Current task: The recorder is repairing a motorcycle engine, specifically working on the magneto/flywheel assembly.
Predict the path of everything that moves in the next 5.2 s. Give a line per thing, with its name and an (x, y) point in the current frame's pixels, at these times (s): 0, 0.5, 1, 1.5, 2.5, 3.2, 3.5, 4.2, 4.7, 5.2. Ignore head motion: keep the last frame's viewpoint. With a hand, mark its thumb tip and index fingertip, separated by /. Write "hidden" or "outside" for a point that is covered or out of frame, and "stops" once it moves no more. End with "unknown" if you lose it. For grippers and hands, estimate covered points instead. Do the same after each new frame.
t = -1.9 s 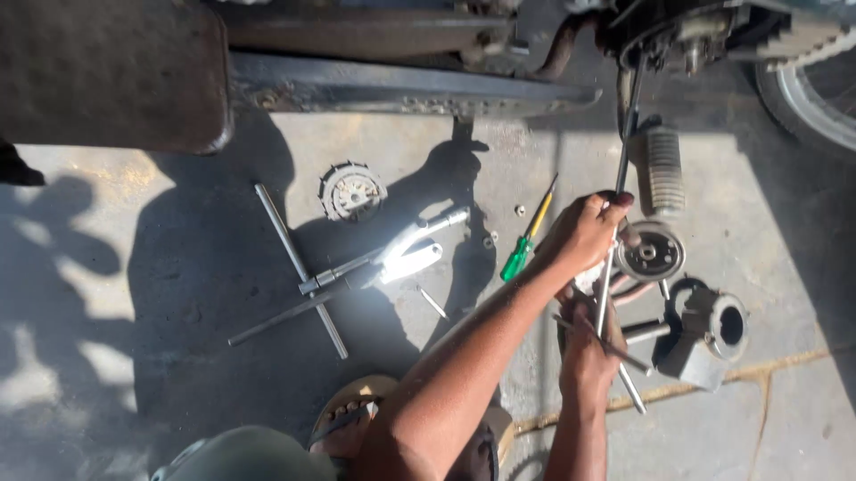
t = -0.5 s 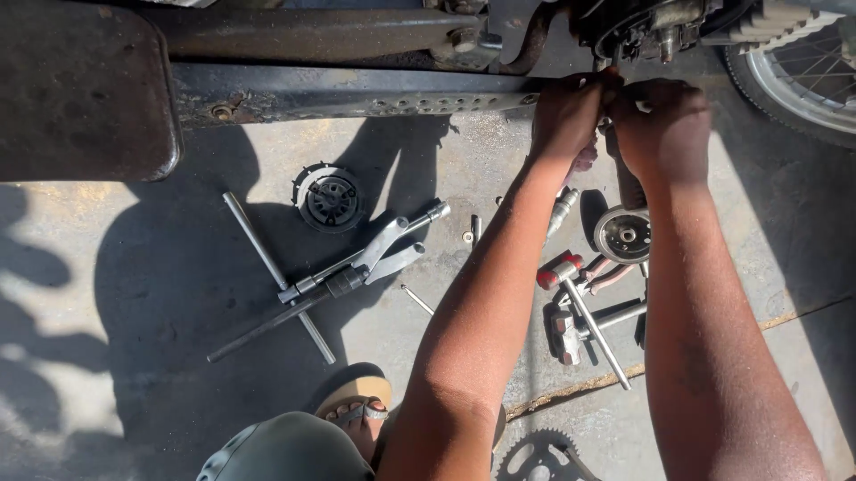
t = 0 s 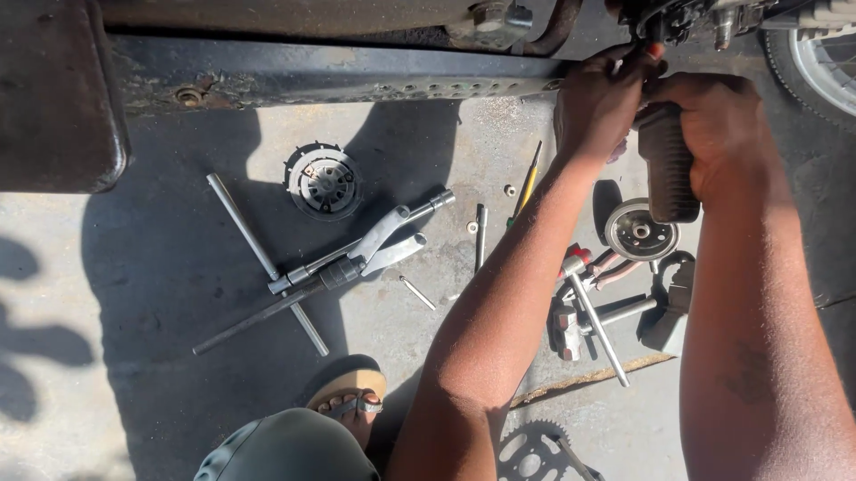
pink and white rag: (617, 150) (623, 147) (616, 154) (499, 215) stops
left hand: (656, 48)/(642, 85) (657, 56)/(651, 52) (649, 57)/(644, 48) (649, 68)/(647, 82) (672, 65)/(664, 80) (720, 87)/(717, 93) (739, 87)/(748, 91) (718, 106)/(714, 111) (713, 108)/(721, 110) (714, 111)/(723, 113)
right hand: (659, 84)/(655, 84) (661, 95)/(657, 98) (657, 93)/(659, 79) (637, 102)/(643, 87) (651, 103)/(658, 95) (705, 116)/(699, 134) (709, 128)/(702, 134) (686, 145)/(689, 150) (699, 154)/(692, 151) (714, 139)/(694, 160)

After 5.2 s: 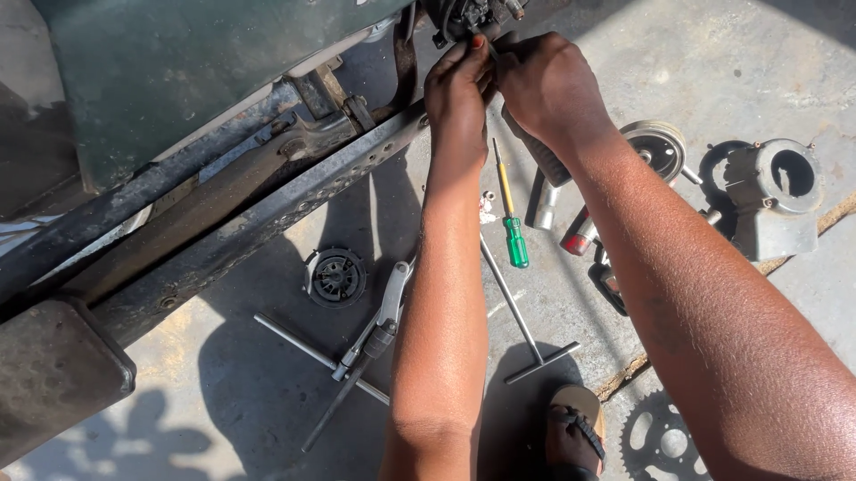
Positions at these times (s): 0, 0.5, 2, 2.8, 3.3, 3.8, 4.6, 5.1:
small steel spanner: hidden hidden (467, 54) (482, 61) (488, 57) (474, 61) hidden hidden
left hand: (481, 39)/(494, 30) (482, 47)/(492, 36) (454, 28)/(466, 27) (447, 42)/(458, 45) (450, 53)/(458, 67) (451, 38)/(456, 51) (447, 68)/(458, 64) (443, 70)/(451, 65)
right hand: (503, 56)/(512, 78) (503, 69)/(507, 77) (482, 75)/(484, 57) (497, 90)/(494, 87) (503, 82)/(489, 70) (497, 71)/(489, 75) (508, 94)/(497, 91) (489, 83)/(480, 84)

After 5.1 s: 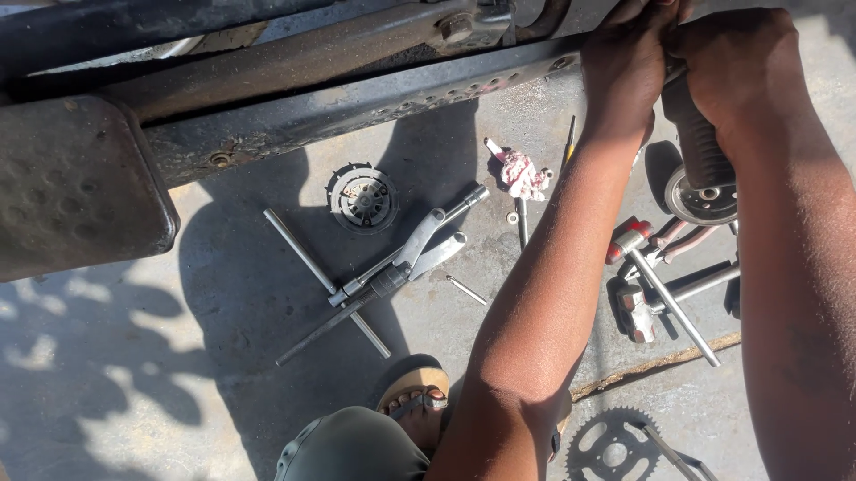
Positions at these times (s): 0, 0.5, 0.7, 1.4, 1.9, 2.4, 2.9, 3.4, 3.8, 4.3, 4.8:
short dark steel screwdriver bit: hidden hidden hidden hidden (681, 11) (684, 32) (685, 25) (686, 17) (687, 11) hidden hidden
left hand: (670, 3)/(683, 2) outside outside outside outside/(685, 4) outside outside outside outside outside outside
right hand: (700, 47)/(684, 44) (678, 18)/(686, 15) (676, 17)/(690, 7) (679, 16)/(673, 13) (680, 20)/(678, 17) (691, 34)/(680, 33) (682, 24)/(707, 3) (692, 22)/(692, 31) (685, 29)/(682, 18) (682, 27)/(684, 29) (755, 35)/(724, 43)

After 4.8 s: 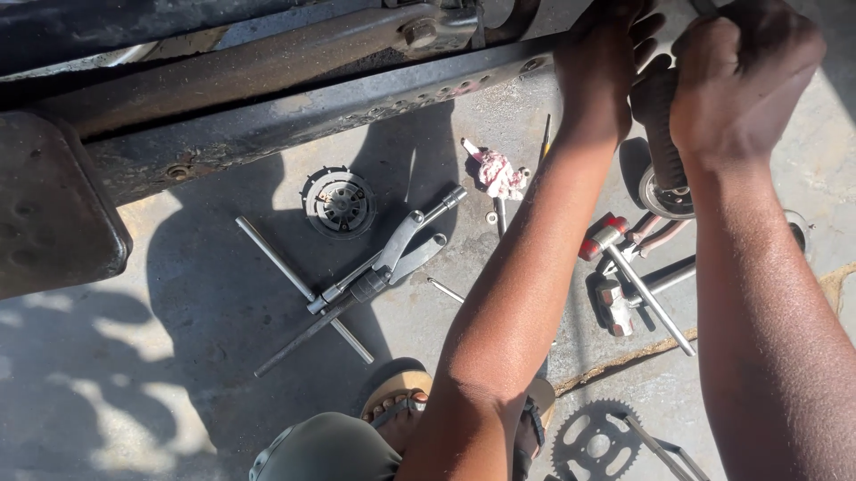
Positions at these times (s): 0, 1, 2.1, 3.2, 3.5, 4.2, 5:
small steel spanner: (704, 8) (745, 0) hidden hidden hidden hidden hidden
left hand: outside (650, 6)/(647, 9) (501, 132)/(497, 133) (550, 242)/(532, 226) (543, 245)/(527, 230) (536, 252)/(521, 236) (683, 72)/(676, 45)
right hand: (717, 52)/(689, 59) (765, 31)/(717, 49) unknown

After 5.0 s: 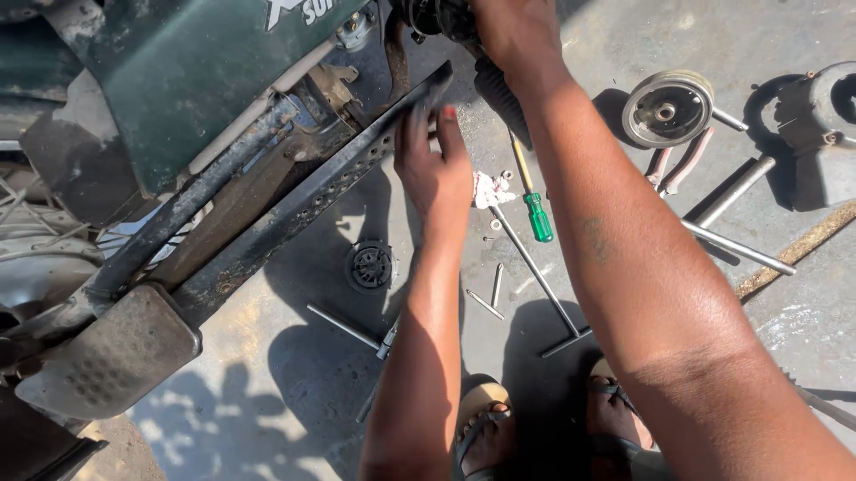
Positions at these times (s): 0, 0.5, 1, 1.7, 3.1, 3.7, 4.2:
round stator plate with coils: (441, 16) (441, 19) (481, 59) (453, 115) (511, 72) (519, 71) (515, 77)
left hand: (450, 107)/(436, 91) (455, 20)/outside outside/(460, 2) (413, 75)/(439, 51) (441, 81)/(479, 67) (451, 76)/(484, 82) (443, 78)/(460, 61)
right hand: outside outside/(486, 2) (481, 100)/(541, 38) (528, 163)/(541, 122) (545, 125)/(535, 110) (554, 112)/(548, 117) (558, 116)/(575, 119)

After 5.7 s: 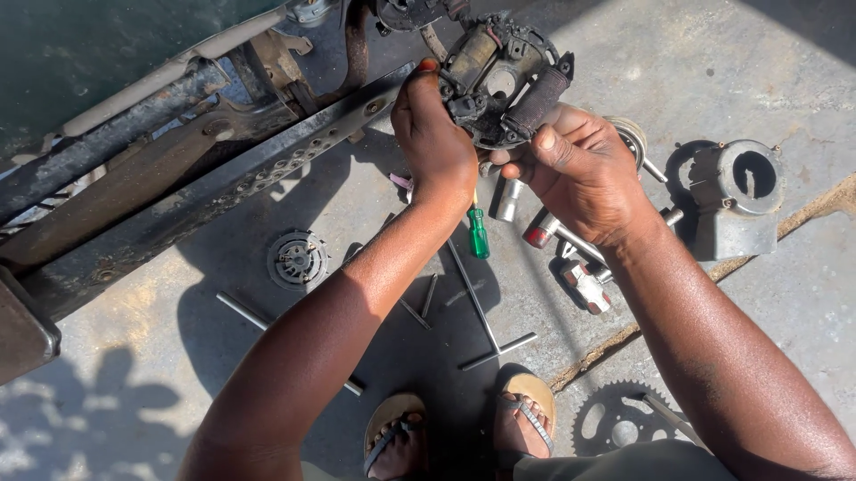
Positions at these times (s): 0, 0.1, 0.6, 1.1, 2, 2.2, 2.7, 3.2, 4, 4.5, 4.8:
round stator plate with coils: (503, 83) (502, 83) (496, 82) (499, 82) (497, 80) (490, 75) (467, 88) (463, 89) (472, 84) (480, 83) (490, 88)
left hand: (427, 81)/(435, 63) (427, 83)/(435, 63) (421, 89)/(429, 70) (419, 73)/(445, 60) (417, 76)/(446, 68) (459, 81)/(469, 61) (488, 105)/(490, 74) (480, 97)/(480, 66) (476, 94)/(474, 65) (490, 96)/(481, 60) (430, 77)/(450, 41)
right hand: (546, 135)/(532, 138) (544, 135)/(533, 139) (525, 136)/(503, 133) (528, 142)/(544, 132) (533, 132)/(556, 140) (537, 121)/(557, 135) (494, 135)/(501, 100) (491, 151)/(496, 111) (492, 159)/(520, 152) (507, 151)/(522, 145) (512, 153)/(533, 145)

